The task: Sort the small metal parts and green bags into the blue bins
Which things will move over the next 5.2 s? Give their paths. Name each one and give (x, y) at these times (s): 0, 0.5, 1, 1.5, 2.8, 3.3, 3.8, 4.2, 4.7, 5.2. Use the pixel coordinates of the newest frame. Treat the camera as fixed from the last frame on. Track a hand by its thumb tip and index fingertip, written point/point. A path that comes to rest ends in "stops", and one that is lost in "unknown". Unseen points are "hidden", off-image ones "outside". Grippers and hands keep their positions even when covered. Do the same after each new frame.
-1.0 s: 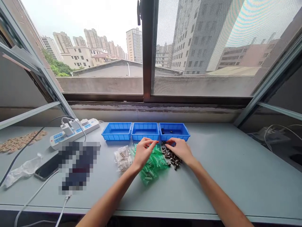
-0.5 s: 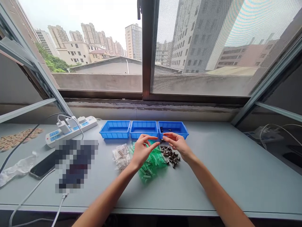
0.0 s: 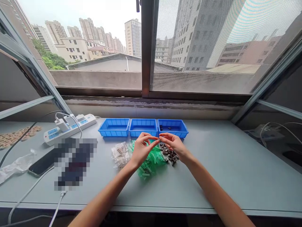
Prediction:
small dark metal screw: (159, 139) (157, 137) (157, 138) (169, 128) hidden hidden hidden hidden hidden hidden
left hand: (161, 141)/(159, 140) (158, 138)/(157, 138) (157, 139)/(155, 140) (154, 135)/(154, 137) (157, 137)/(159, 146) (158, 137)/(159, 145) (160, 140)/(160, 140) (162, 140)/(162, 141) (161, 140)/(159, 140) (161, 142)/(158, 140)
right hand: (158, 137)/(158, 137) (157, 140)/(155, 136) (157, 139)/(154, 138) (169, 129)/(169, 129) (167, 141)/(165, 142) (165, 143)/(163, 142) (160, 139)/(159, 138) (161, 140)/(158, 137) (160, 139)/(157, 138) (162, 135)/(161, 135)

